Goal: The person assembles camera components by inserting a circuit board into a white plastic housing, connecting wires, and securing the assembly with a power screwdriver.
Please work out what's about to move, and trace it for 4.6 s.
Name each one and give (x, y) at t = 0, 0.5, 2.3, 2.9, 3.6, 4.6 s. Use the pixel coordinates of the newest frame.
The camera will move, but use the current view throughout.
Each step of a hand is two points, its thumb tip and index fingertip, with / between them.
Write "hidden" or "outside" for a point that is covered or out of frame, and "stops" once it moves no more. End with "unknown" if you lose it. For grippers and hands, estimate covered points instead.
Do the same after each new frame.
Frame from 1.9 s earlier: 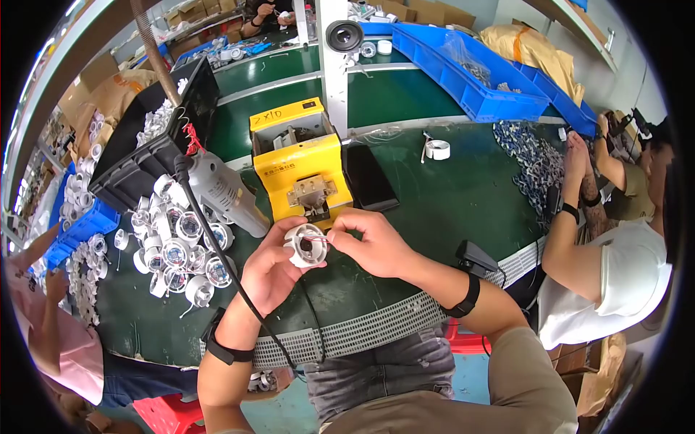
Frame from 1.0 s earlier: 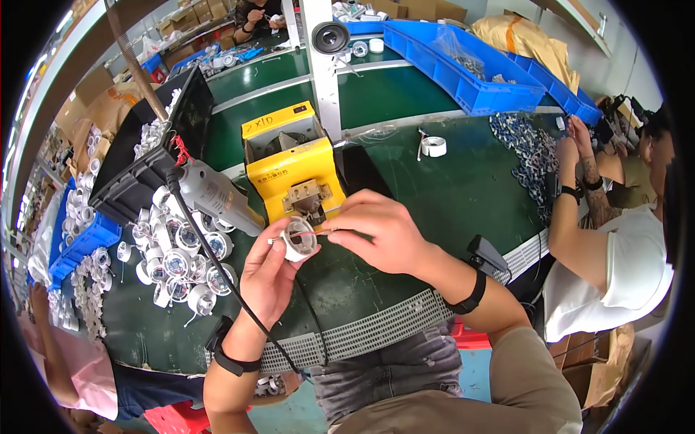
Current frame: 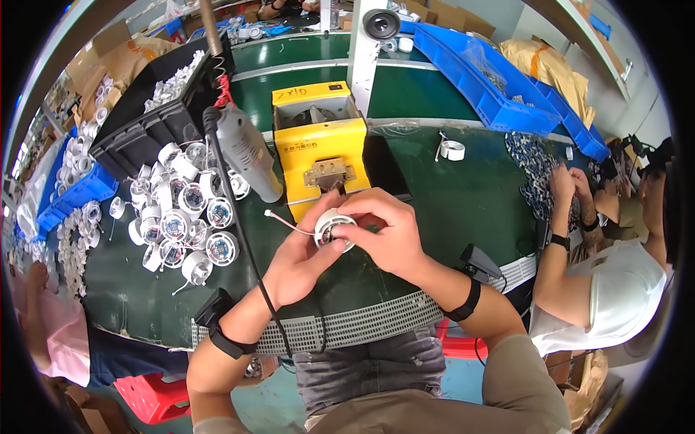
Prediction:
gray power screwdriver: (245, 151) (250, 149) (369, 148) (369, 152) (249, 148) (249, 148)
white round housing with wired circuit board: (335, 230) (332, 244) (325, 236) (326, 237) (172, 199) hidden
white round housing with wired circuit board: (452, 150) (452, 150) (452, 150) (452, 150) (441, 154) (320, 267)
left hand: (337, 239)/(330, 188) (327, 229)/(338, 216) (323, 231)/(330, 221) (323, 231)/(331, 220) (188, 197)/(172, 187) (325, 251)/(336, 244)
right hand: (339, 236)/(342, 210) (251, 191)/(269, 135) (336, 172)/(337, 148) (333, 176)/(333, 155) (436, 154)/(444, 143) (344, 226)/(335, 220)

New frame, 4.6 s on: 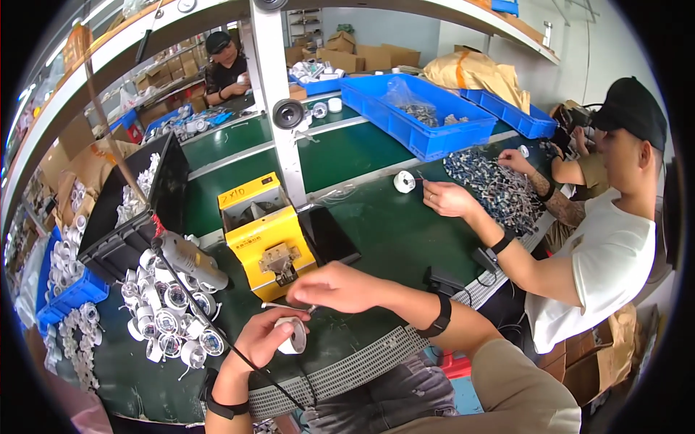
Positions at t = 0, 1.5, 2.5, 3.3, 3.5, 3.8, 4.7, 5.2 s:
gray power screwdriver: (192, 260) (192, 260) (192, 260) (202, 258) (283, 218) (298, 190) (288, 240) (284, 247)
white round housing with wired circuit board: (290, 335) (278, 307) (287, 307) (290, 311) stops
left hand: (290, 322)/(301, 313) (261, 291)/(282, 279) (267, 306)/(278, 269) (287, 300)/(291, 286) (290, 304)/(297, 292) stops
right hand: (300, 298)/(294, 294) (303, 303)/(305, 295) (296, 307)/(294, 289) (219, 296)/(221, 242) (249, 262)/(262, 208) (276, 210)/(283, 186) (278, 264)/(280, 235) (277, 268)/(278, 239)

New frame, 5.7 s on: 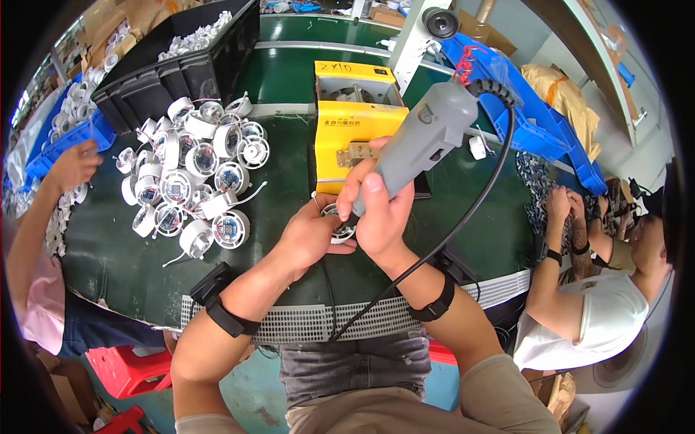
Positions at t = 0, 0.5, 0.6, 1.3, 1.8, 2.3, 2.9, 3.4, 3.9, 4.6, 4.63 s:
gray power screwdriver: (421, 141) (312, 114) stops
white round housing with wired circuit board: (338, 222) (216, 170) (225, 180) hidden hidden hidden hidden hidden hidden hidden hidden
white round housing with wired circuit board: (478, 146) (478, 146) (479, 143) (398, 220) (361, 240) (353, 236) (361, 224) (367, 239) (371, 215) (391, 219) (389, 218)
left hand: (341, 213)/(347, 203) (226, 189)/(216, 153) (231, 193)/(218, 149) (365, 260)/(366, 213) (364, 265)/(374, 221) (340, 205)/(361, 216) (343, 202)/(364, 201) (353, 219)/(364, 204) (353, 214)/(352, 172) (385, 222)/(384, 174) (389, 224)/(384, 175)
right hand: (375, 172)/(372, 144) (440, 132)/(442, 130) (460, 131)/(480, 128) (372, 242)/(407, 193) (379, 223)/(365, 219) (371, 246)/(378, 245) (378, 232)/(377, 233) (374, 237)/(375, 230) (392, 226)/(383, 210) (388, 225)/(394, 201) (387, 225)/(390, 202)

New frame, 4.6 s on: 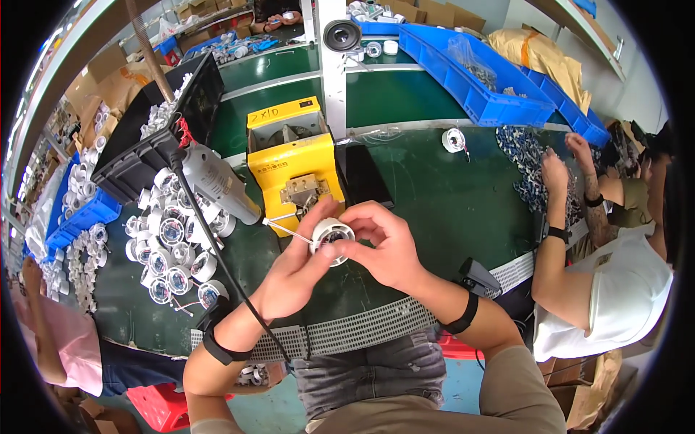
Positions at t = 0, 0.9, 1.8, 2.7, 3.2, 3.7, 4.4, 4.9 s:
gray power screwdriver: (218, 182) (329, 119) (329, 158) (314, 190) (351, 186) (216, 187) stops
white round housing with wired circuit board: (332, 241) (332, 257) (329, 252) (325, 254) (230, 263) hidden hidden hidden
white round housing with wired circuit board: (453, 140) (453, 140) (453, 140) (453, 140) (453, 140) (416, 175) (327, 253) (311, 247)
left hand: (333, 246)/(327, 200) (329, 254)/(334, 238) (324, 249)/(332, 237) (320, 246)/(332, 237) (241, 287)/(247, 258) (179, 257)/(171, 226) (300, 234)/(336, 239) (318, 266)/(307, 219)
right hand: (339, 246)/(339, 224) (339, 121)/(346, 91) (333, 166)/(336, 144) (318, 214)/(319, 183) (324, 220)/(326, 188) (403, 132)/(428, 115) (334, 285)/(317, 204) (341, 239)/(337, 231)

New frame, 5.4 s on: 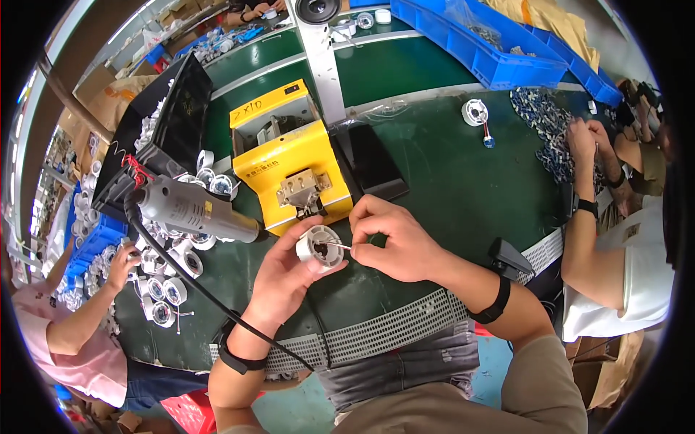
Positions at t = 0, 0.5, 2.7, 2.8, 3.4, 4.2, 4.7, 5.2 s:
gray power screwdriver: (198, 212) (198, 212) (286, 147) (283, 145) (274, 123) (286, 191) (272, 224) (179, 218)
white round housing with wired circuit board: (320, 248) (321, 244) (337, 252) (339, 246) (344, 245) (338, 246) (305, 263) (196, 263)
white round housing with wired circuit board: (475, 112) (475, 112) (475, 112) (475, 112) (475, 112) (475, 112) (475, 112) (450, 121)
left hand: (327, 265)/(320, 217) (301, 239)/(316, 221) (332, 241)/(342, 226) (332, 240)/(344, 228) (334, 240)/(345, 230) (328, 239)/(340, 229) (296, 262)/(297, 246) (256, 272)/(250, 277)
right hand: (357, 252)/(362, 248) (347, 245)/(345, 223) (230, 216)/(250, 141) (241, 201)/(267, 124) (283, 152)/(301, 112) (299, 215)/(314, 170) (339, 222)/(337, 164) (440, 130)/(458, 120)

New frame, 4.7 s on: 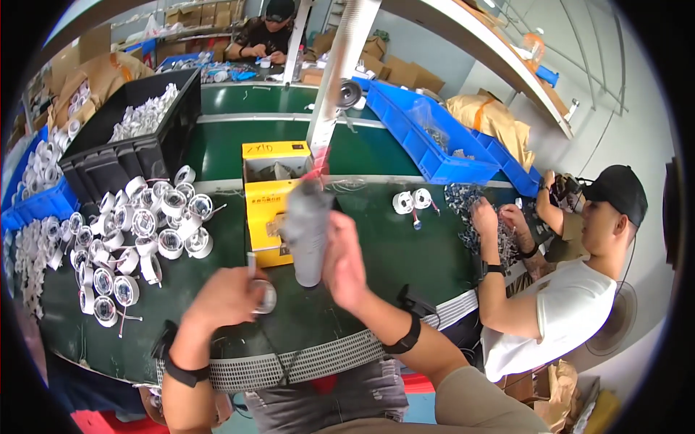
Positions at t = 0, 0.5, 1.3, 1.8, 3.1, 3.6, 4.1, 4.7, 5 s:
gray power screwdriver: (307, 233) (226, 207) (226, 207) (226, 207) (226, 207) (226, 207) (241, 183) (331, 163) (331, 168)
white round housing with wired circuit board: (261, 295) (159, 269) stops
white round housing with wired circuit board: (403, 202) (391, 201) (288, 284) (283, 280) (293, 280) stops
left hand: (257, 291)/(255, 278) (229, 289)/(216, 295) (279, 274)/(296, 259) (268, 267)/(283, 255) (285, 283)/(299, 250) (294, 281)/(295, 260) (288, 282)/(291, 268) stops
right hand: (329, 251)/(325, 212) (382, 207)/(398, 201) (312, 286)/(307, 276) (308, 285)/(311, 280) (302, 283)/(308, 270) (301, 267)/(300, 254) (231, 237)/(248, 185) (308, 174)/(314, 160) (304, 184)/(311, 169)

